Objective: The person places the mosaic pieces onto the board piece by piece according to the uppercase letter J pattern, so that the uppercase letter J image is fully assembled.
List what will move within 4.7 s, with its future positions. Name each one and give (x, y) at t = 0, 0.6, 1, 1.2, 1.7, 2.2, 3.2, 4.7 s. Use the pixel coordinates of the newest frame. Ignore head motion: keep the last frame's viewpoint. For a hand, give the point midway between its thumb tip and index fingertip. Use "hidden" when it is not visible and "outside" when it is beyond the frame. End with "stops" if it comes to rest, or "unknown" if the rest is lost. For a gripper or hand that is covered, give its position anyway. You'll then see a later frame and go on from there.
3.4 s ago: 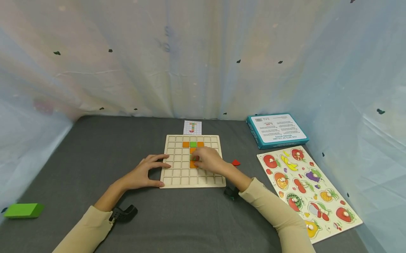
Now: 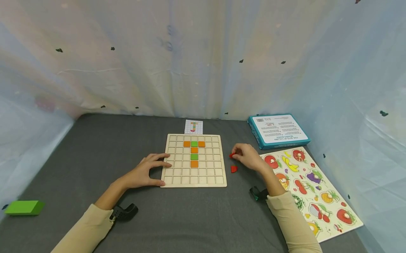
red quarter-circle mosaic tile: (232, 155) (202, 168) (195, 171) (194, 171) (195, 172) (195, 172) hidden (194, 171)
right hand: (230, 156) (199, 166) (192, 170) (191, 170) (192, 170) (193, 173) unknown

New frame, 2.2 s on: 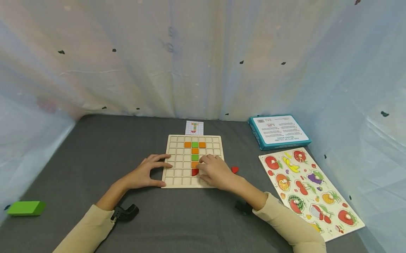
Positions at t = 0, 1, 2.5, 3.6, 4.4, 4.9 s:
red quarter-circle mosaic tile: (235, 169) (235, 169) (234, 170) (187, 169) (187, 171) (188, 173)

